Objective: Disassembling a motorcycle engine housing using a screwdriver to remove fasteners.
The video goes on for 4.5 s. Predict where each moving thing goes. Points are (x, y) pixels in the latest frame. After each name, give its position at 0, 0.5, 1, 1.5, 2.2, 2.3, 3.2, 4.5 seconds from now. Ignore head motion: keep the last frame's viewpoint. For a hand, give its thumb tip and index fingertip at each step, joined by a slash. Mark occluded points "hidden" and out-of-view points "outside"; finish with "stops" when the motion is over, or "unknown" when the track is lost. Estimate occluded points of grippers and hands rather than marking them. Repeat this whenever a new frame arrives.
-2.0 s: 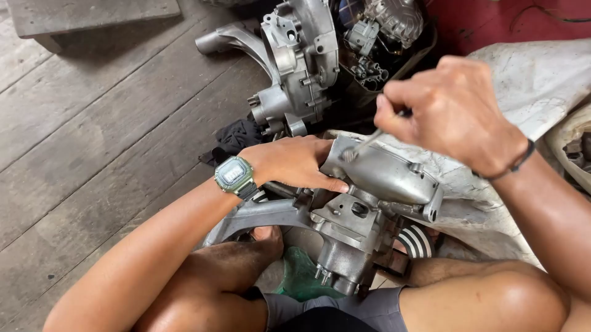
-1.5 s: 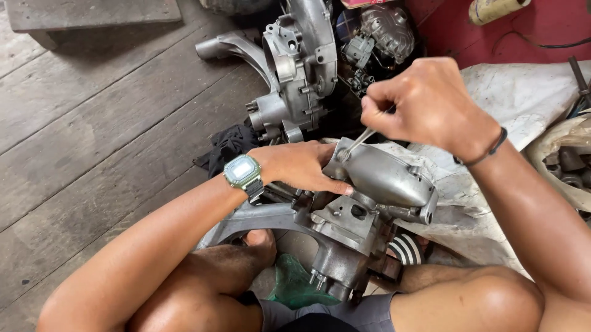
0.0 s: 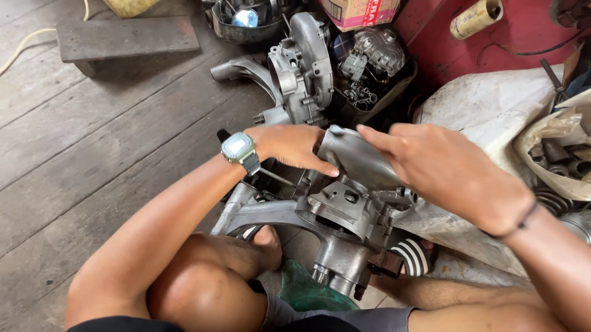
toothbrush with blue and white handle: (360, 135) (354, 136) (365, 141) (354, 144) (373, 142) (355, 135) (396, 145) (404, 151)
left hand: (331, 175)/(313, 162) (340, 183)/(332, 159) (335, 188)/(330, 145) (335, 181)/(323, 144) (334, 184)/(323, 148) (335, 184)/(322, 154) (333, 183)/(318, 152) (331, 182)/(327, 142)
right hand: (387, 158)/(367, 123) (386, 157)/(361, 127) (403, 164)/(373, 138) (393, 160)/(364, 135) (414, 163)/(381, 138) (389, 157)/(363, 130) (431, 159)/(397, 140) (452, 170)/(412, 146)

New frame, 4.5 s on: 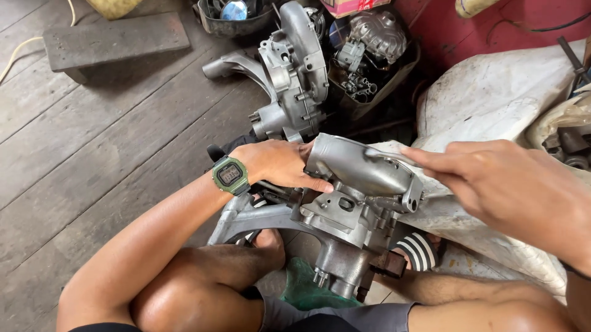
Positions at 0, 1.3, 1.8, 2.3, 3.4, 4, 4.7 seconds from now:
toothbrush with blue and white handle: (403, 159) (405, 155) (378, 149) (375, 158) (351, 156) (351, 160) (341, 161)
left hand: (327, 191)/(325, 146) (322, 196)/(319, 160) (314, 199)/(299, 140) (346, 257)/(326, 204) (334, 266)/(324, 217) stops
right hand: (455, 179)/(411, 152) (446, 171)/(410, 142) (415, 175)/(385, 141) (418, 190)/(385, 144) (398, 179)/(362, 140) (400, 185)/(362, 146) (385, 182)/(347, 147)

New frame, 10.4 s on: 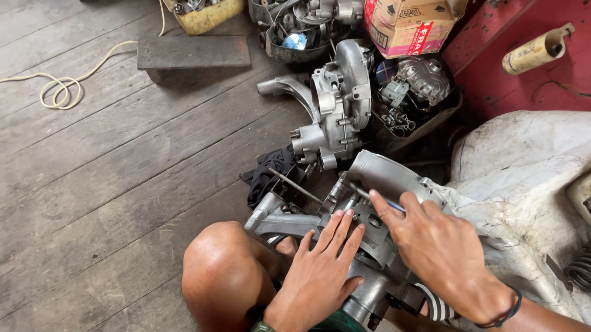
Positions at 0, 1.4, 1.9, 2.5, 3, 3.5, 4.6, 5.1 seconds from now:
toothbrush with blue and white handle: (373, 197) (378, 191) (385, 205) (384, 201) (384, 207) (388, 207) (403, 165) (400, 163)
right hand: (409, 216)/(379, 186) (406, 211)/(381, 180) (423, 218)/(389, 193) (423, 230)/(390, 191) (417, 233)/(395, 195) (418, 229)/(400, 195) (423, 182)/(413, 162) (424, 174)/(422, 167)

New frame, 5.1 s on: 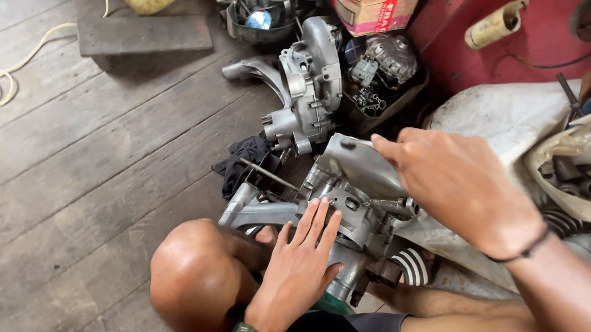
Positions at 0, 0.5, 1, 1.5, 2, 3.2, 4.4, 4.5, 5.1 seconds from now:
toothbrush with blue and white handle: (371, 145) (373, 152) (363, 143) (367, 151) (376, 157) (367, 153) (373, 150) (374, 149) (376, 145)
right hand: (394, 155)/(393, 148) (413, 171)/(397, 151) (399, 172)/(374, 130) (404, 181)/(380, 139) (417, 185)/(389, 141) (397, 171)/(380, 148) (406, 168)/(387, 143) (408, 162)/(393, 148) (402, 155)/(390, 144)

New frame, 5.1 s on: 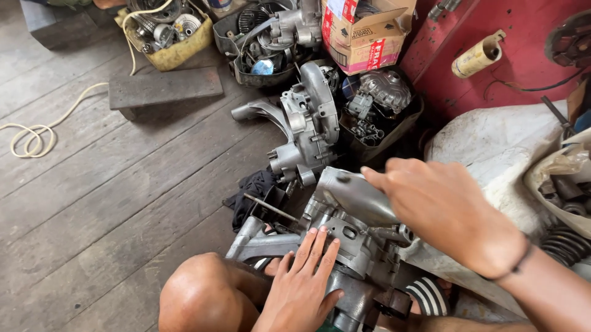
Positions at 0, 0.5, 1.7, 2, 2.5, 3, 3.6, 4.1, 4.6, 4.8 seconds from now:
toothbrush with blue and white handle: (364, 177) (364, 178) (349, 166) (346, 167) (357, 176) (350, 188) (355, 195) (362, 170) (348, 160) (344, 160)
right hand: (388, 185)/(377, 175) (389, 187)/(382, 178) (370, 171)/(357, 163) (377, 178)/(358, 158) (386, 198)/(365, 163) (376, 206)/(359, 169) (387, 205)/(372, 189) (395, 176)/(370, 161) (353, 144)/(362, 153) (350, 145)/(359, 157)

